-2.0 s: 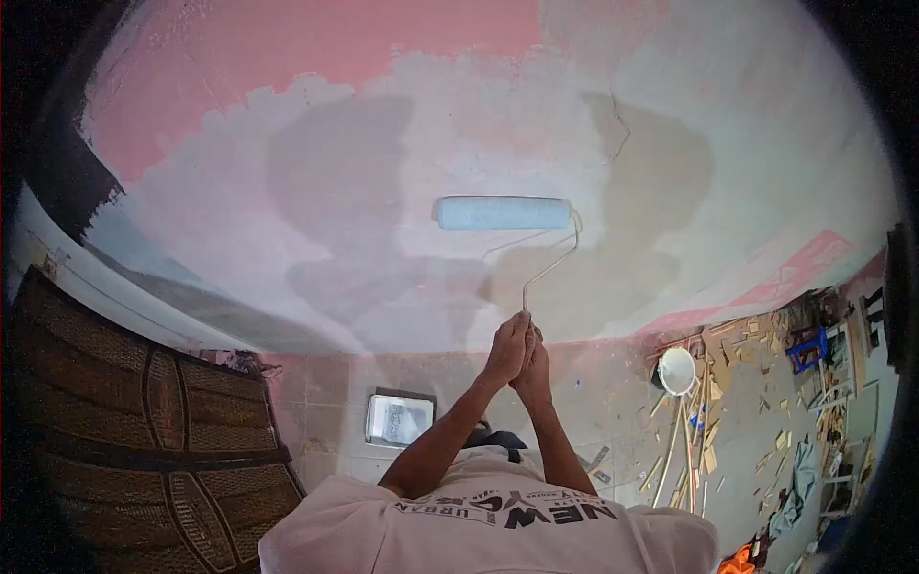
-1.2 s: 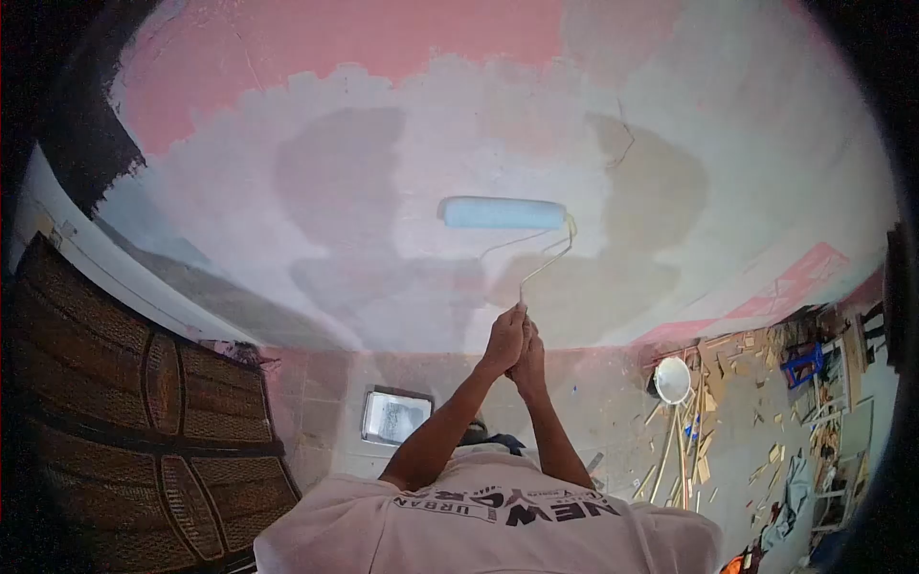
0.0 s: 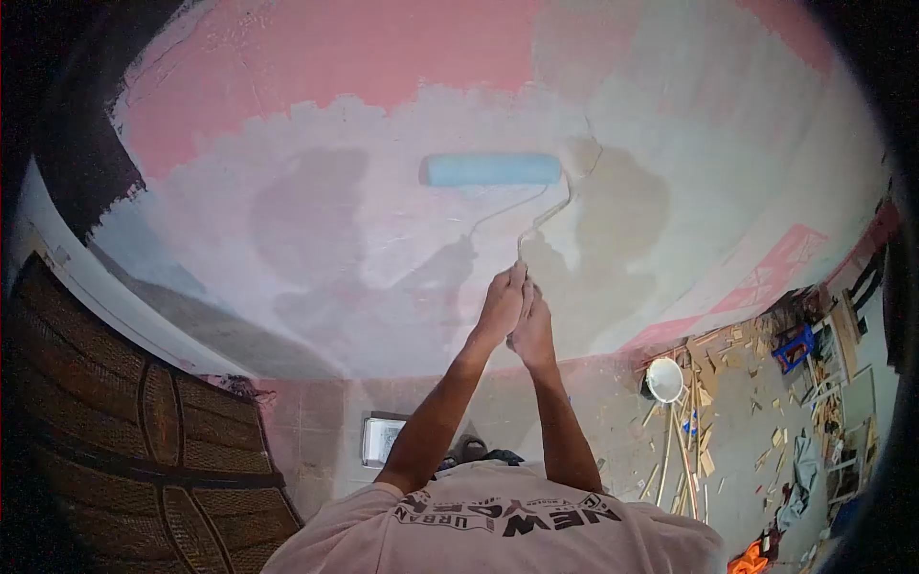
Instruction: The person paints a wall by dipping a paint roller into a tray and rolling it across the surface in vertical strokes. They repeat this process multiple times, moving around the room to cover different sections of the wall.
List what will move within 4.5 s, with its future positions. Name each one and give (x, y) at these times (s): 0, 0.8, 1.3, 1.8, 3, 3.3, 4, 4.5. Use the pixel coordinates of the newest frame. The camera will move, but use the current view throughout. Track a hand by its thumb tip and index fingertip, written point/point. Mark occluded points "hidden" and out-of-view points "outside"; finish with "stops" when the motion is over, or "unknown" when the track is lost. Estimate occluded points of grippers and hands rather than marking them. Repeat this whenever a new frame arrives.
light blue paint roller: (495, 171) (460, 291) (484, 310) (492, 279) (482, 354) (490, 326) (512, 243) (516, 138)
left hand: (523, 258)/(532, 292) (480, 339)/(487, 361) (391, 434)/(399, 434) (380, 495)/(389, 498) (377, 503)/(380, 509) (380, 477)/(388, 486) (381, 426)/(388, 427) (378, 460)/(383, 459)
right hand: (525, 282)/(521, 277) (478, 353)/(476, 370) (503, 371)/(495, 378) (524, 332)/(517, 334) (486, 381)/(484, 386) (501, 372)/(496, 374) (528, 339)/(520, 333) (534, 266)/(529, 275)

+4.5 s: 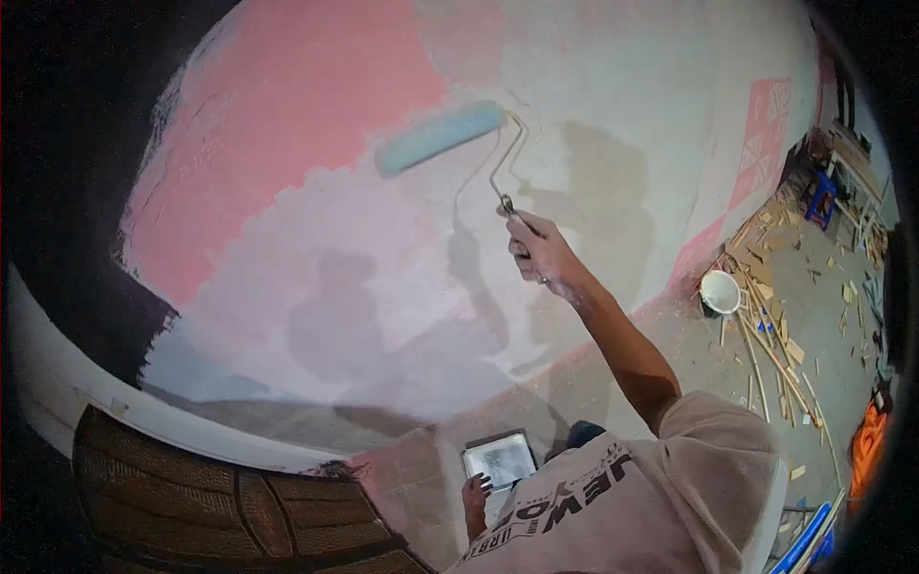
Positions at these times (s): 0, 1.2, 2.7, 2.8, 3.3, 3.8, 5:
light blue paint roller: (444, 138) (772, 360) outside outside outside outside (473, 37)
left hand: (477, 474)/(482, 472) (619, 460)/(611, 441) (513, 468)/(513, 461) (520, 453)/(520, 444) (512, 450)/(513, 441) (522, 442)/(524, 430) (483, 483)/(492, 472)
right hand: (511, 226)/(512, 235) (761, 403)/(758, 406) (537, 9)/(542, 31) (557, 62)/(561, 86) outside/(510, 2) (516, 7)/(534, 32) (529, 109)/(546, 140)

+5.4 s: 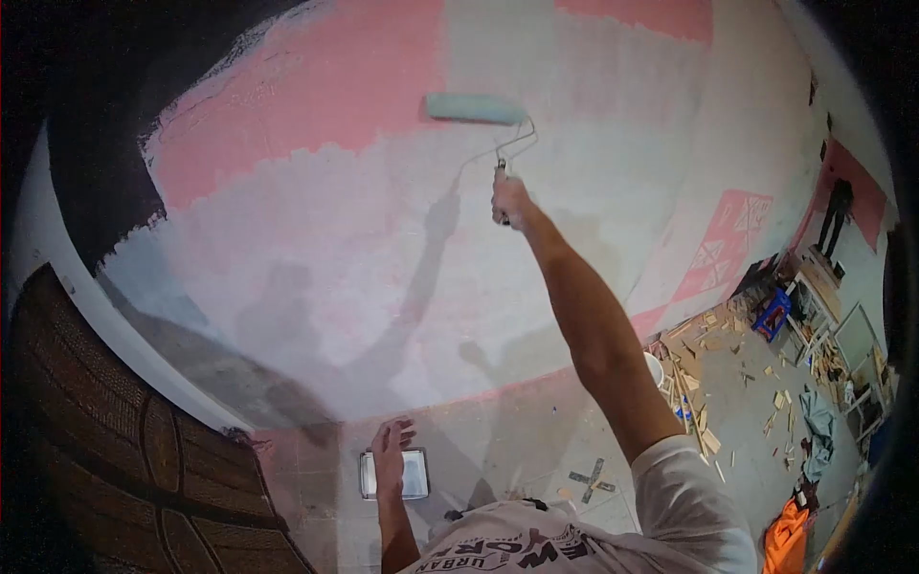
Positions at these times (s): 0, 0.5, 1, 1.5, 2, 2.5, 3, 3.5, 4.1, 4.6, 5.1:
light blue paint roller: (477, 109) (475, 111) (485, 91) (499, 43) (604, 115) (607, 124) (621, 87) (616, 101) (633, 49) (630, 31) (632, 29)
left hand: (394, 426)/(405, 422) (393, 441)/(404, 438) (383, 441)/(394, 439) (374, 452)/(385, 449) (445, 406)/(455, 401) (621, 197)/(621, 198) (632, 133)/(631, 145) (627, 152)/(624, 163) (635, 86)/(639, 103) (633, 63)/(637, 77) (632, 59)/(635, 77)
right hand: (494, 167)/(497, 188) (493, 166)/(495, 188) (505, 158)/(503, 180) (519, 108)/(514, 129) (616, 188)/(610, 196) (636, 182)/(621, 180) (643, 147)/(642, 155) (640, 162)/(636, 168) (645, 98)/(644, 107) (642, 72)/(643, 83) (642, 68)/(644, 79)

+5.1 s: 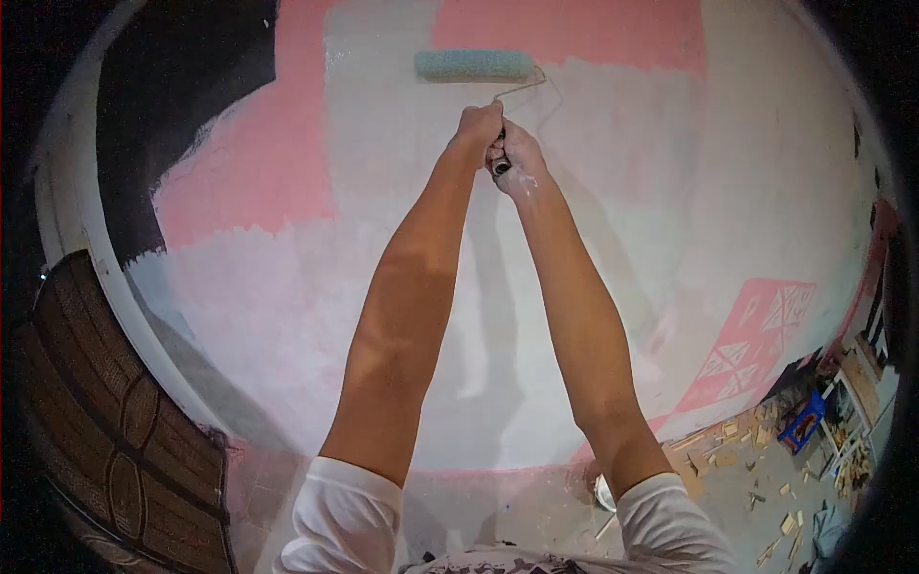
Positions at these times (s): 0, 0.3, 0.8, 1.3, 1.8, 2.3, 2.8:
light blue paint roller: (475, 65) (477, 122) (477, 198) (479, 136) (477, 110) (472, 188) (457, 307)
left hand: (499, 107)/(504, 131) (498, 178)/(502, 207) (496, 258)/(501, 271) (497, 201)/(503, 219) (496, 163)/(502, 186) (489, 251)/(498, 271) (477, 378)/(484, 389)
right hand: (500, 116)/(497, 133) (504, 190)/(496, 208) (503, 274)/(490, 278) (505, 218)/(494, 229) (501, 179)/(488, 193) (494, 269)/(483, 278) (470, 397)/(473, 383)

